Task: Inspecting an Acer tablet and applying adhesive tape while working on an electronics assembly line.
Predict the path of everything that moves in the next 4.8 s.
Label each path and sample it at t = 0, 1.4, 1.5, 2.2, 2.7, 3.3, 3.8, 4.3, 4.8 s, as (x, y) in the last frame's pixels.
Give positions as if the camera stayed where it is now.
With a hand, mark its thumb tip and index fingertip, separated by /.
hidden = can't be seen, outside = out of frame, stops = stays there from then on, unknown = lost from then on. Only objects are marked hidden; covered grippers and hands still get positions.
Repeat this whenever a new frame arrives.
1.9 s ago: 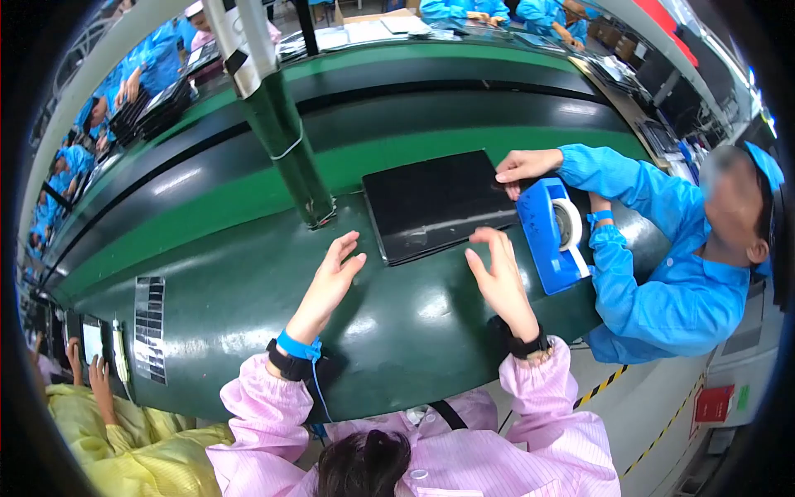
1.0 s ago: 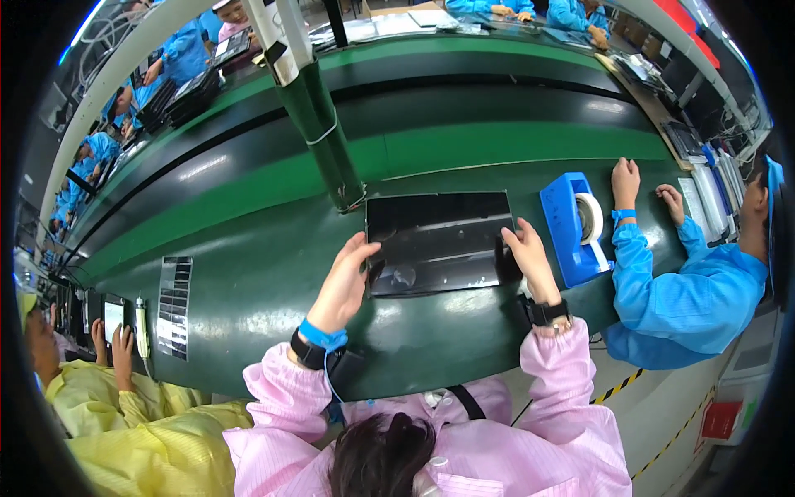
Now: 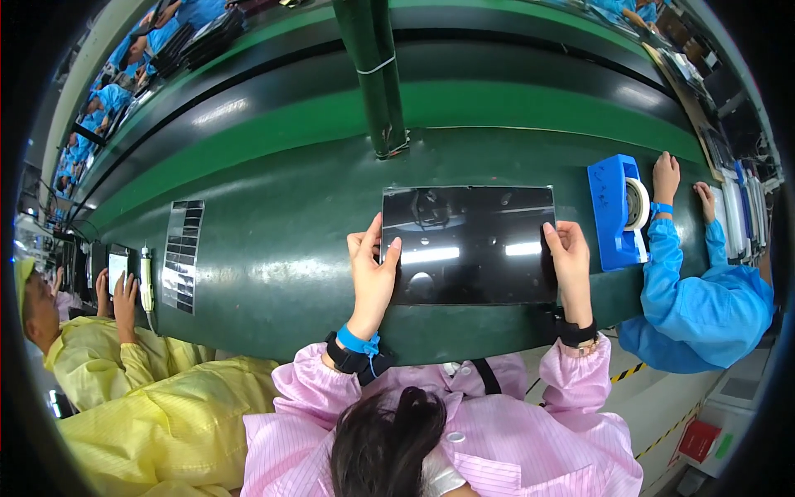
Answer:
black Acer tablet: (470, 245) (462, 310) (460, 310) (450, 309) (451, 310) (452, 306) (466, 295) (453, 307) (454, 276)
left hand: (397, 242)/(379, 215) (385, 301)/(349, 279) (388, 297)/(361, 277) (390, 270)/(381, 254) stops
right hand: (544, 227)/(551, 227) (578, 279)/(582, 252) (580, 275)/(583, 247) (546, 280)/(540, 262) (542, 282)/(539, 263) (541, 282)/(538, 261) (538, 283)/(537, 258) (538, 282)/(537, 258) (539, 257)/(536, 235)

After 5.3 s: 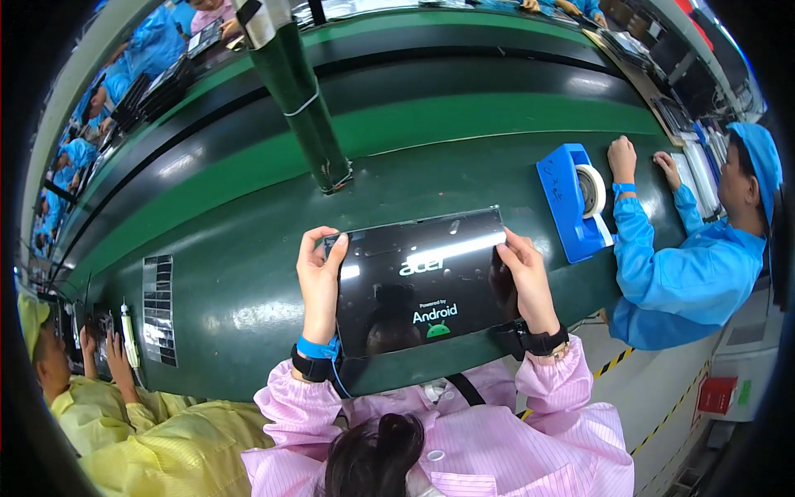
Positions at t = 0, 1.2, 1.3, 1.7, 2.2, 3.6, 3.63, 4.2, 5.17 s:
small piece of white tape: hidden (602, 237) (602, 237) (602, 236) (612, 224) (609, 247) (609, 248) (607, 244) (596, 279)
right hand: (501, 246)/(500, 228) (592, 261)/(581, 274) (615, 254)/(605, 265) (606, 234)/(607, 234) (608, 222)/(611, 224) (613, 248)/(620, 243) (613, 248)/(620, 243) (606, 250)/(599, 254) (591, 276)/(598, 285)

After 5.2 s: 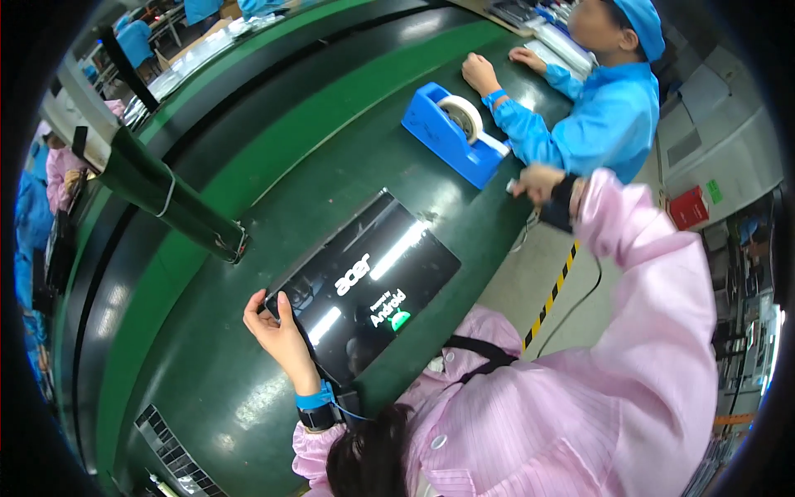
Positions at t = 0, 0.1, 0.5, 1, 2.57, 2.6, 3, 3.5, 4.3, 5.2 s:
black Acer tablet: (369, 287) (369, 285) (368, 285) (365, 284) (360, 296) (359, 295) (362, 290) (318, 353) (412, 245) (415, 234)
small piece of white tape: (512, 186) (501, 185) (456, 232) (407, 205) (473, 176) (475, 174) (460, 136) (468, 140) (465, 200) (459, 206)
left hand: (279, 296)/(261, 293) (281, 294)/(262, 291) (275, 311)/(252, 309) (298, 320)/(261, 315) (266, 380)/(241, 374) (266, 379)/(241, 373) (266, 390)/(244, 390) (421, 268)/(391, 226) (403, 251)/(388, 248) (399, 247)/(384, 244)
right hand: (506, 186)/(517, 191) (512, 188)/(519, 192) (464, 235)/(463, 241) (412, 206)/(407, 205) (477, 171)/(470, 155) (475, 168)/(470, 155) (450, 144)/(460, 134) (458, 147)/(470, 137) (476, 189)/(469, 183) (476, 188)/(467, 187)

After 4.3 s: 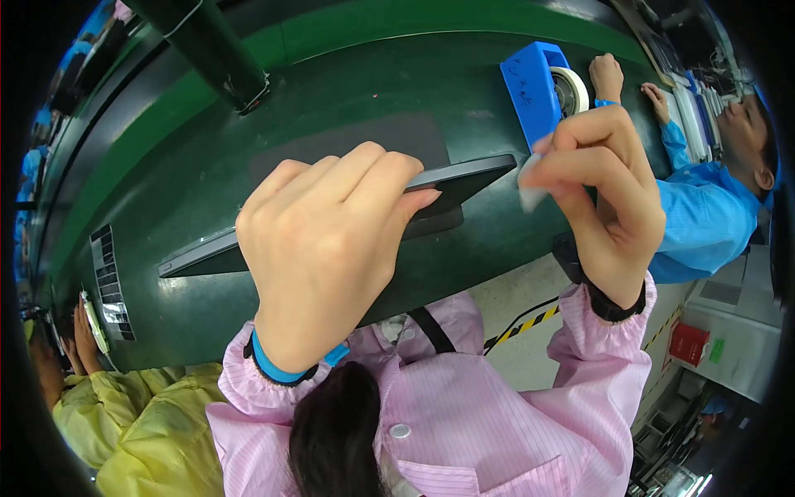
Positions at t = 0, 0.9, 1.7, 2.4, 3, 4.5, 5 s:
black Acer tablet: (429, 194) (442, 182) (253, 240) (233, 242) (254, 260) (261, 262) (269, 253)
small piece of white tape: (532, 184) (522, 185) (484, 170) (506, 174) (495, 203) (474, 205) (479, 194)
left hand: (414, 194)/(396, 179) (413, 186)/(395, 171) (417, 196)/(402, 173) (411, 194)/(394, 178) (430, 223)/(434, 193) (446, 218)/(449, 200) (441, 219)/(438, 199)
right hand: (551, 180)/(549, 166) (554, 179)/(545, 169) (498, 186)/(482, 170) (494, 185)/(502, 154) (482, 207)/(500, 183) (479, 194)/(480, 174) (492, 240)/(483, 220)

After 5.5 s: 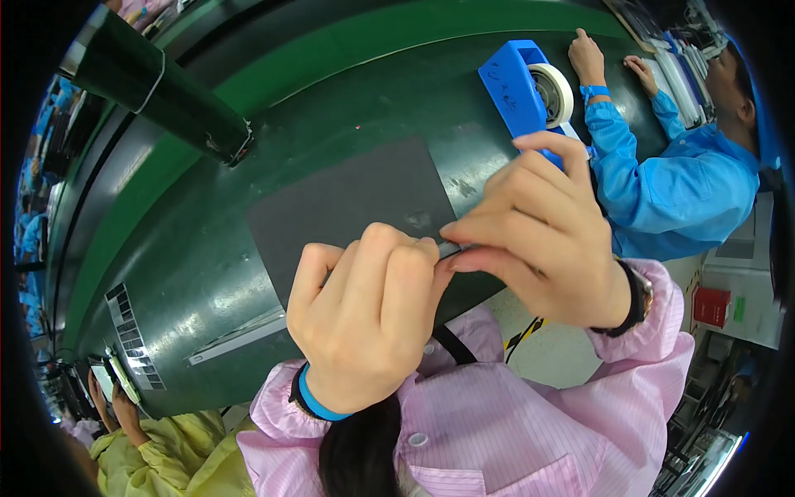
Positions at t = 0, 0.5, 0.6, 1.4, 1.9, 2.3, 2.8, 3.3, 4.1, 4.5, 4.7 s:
black Acer tablet: (276, 323) (338, 290) (345, 276) (350, 214) (345, 214) (352, 216) (348, 217) (343, 219) (330, 217) (351, 289) (343, 290)
small piece of white tape: (450, 248) (425, 185) (422, 176) (400, 125) (390, 130) (376, 137) (362, 146) (366, 145) (385, 162) (405, 181) (388, 203)
left hand: (449, 253)/(419, 252) (293, 337)/(154, 322) (268, 334)/(181, 294) (275, 237)/(244, 230) (279, 291)/(291, 307) (302, 307)/(294, 328) (298, 304)/(290, 334) (289, 300)/(284, 331) (253, 298)/(269, 324) (320, 384)/(266, 360) (305, 373)/(262, 353)
right hand: (464, 264)/(464, 230) (457, 240)/(463, 224) (455, 238)/(459, 222) (423, 160)/(438, 134) (460, 204)/(467, 196) (481, 192)/(486, 193) (488, 190)/(489, 187) (481, 196)/(489, 185) (402, 227)/(380, 204) (460, 269)/(436, 250) (449, 274)/(416, 262)

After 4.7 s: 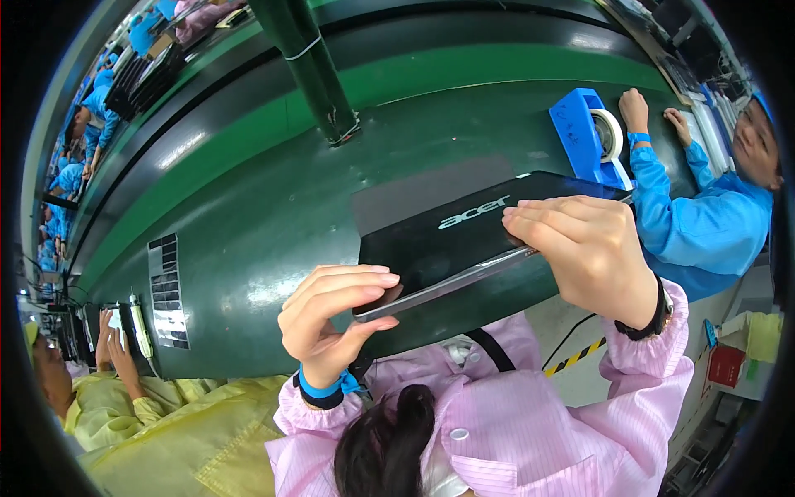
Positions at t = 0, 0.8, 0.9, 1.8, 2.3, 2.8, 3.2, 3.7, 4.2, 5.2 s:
black Acer tablet: (472, 239) (483, 230) (481, 229) (475, 223) (470, 222) (470, 223) (465, 227) (474, 228) (466, 218) (480, 238)
small piece of white tape: (626, 183) (638, 188) (635, 188) (639, 185) (637, 195) (639, 200) (635, 195) (636, 200) (636, 196) (635, 181)
left hand: (408, 318)/(379, 286) (356, 279)/(333, 269) (356, 279)/(332, 268) (350, 269)/(329, 260) (345, 266)/(324, 261) (344, 264)/(325, 260) (345, 264)/(322, 263) (356, 269)/(328, 263) (374, 269)/(350, 260) (431, 274)/(431, 264)
right hand: (548, 244)/(531, 226) (639, 187)/(640, 186) (633, 183)/(636, 183) (637, 192)/(634, 187) (639, 201)/(636, 197) (637, 206)/(634, 206) (634, 200)/(630, 204) (632, 204)/(632, 210) (647, 230)/(646, 234) (637, 183)/(620, 177)

